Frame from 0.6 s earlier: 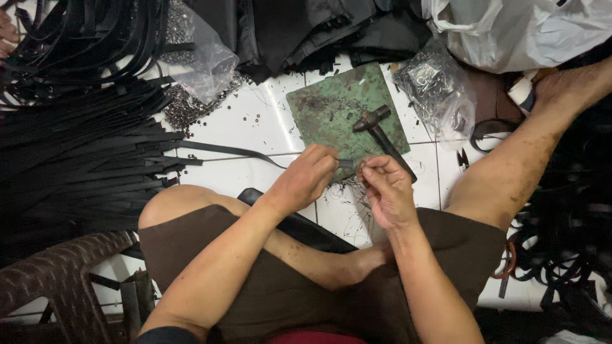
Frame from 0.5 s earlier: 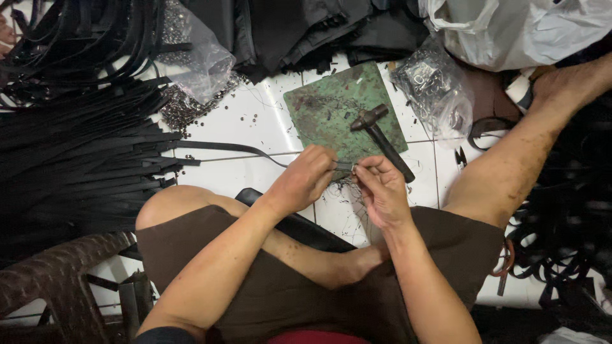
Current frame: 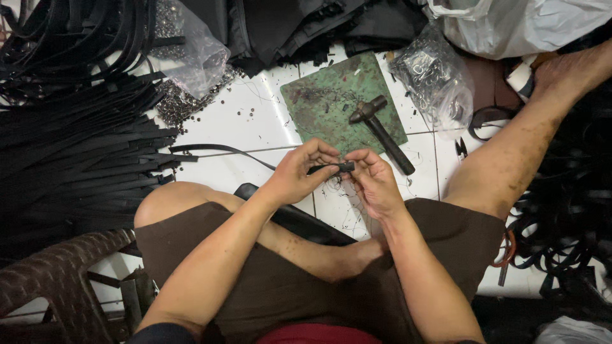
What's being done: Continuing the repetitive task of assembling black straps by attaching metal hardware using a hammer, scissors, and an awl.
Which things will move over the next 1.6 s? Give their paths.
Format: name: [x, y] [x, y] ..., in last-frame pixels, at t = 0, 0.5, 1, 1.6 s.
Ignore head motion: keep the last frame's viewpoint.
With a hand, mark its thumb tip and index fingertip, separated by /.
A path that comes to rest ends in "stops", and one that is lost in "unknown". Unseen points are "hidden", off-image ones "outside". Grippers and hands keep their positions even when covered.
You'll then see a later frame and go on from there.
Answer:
black strap: [259, 161] [255, 177] stops
left hand: [337, 170]/[338, 154] [335, 171]/[333, 173] [332, 173]/[333, 176] [332, 177]/[336, 179]
right hand: [347, 166]/[348, 157] [344, 173]/[339, 170] [339, 175]/[339, 171] [350, 177]/[348, 175]

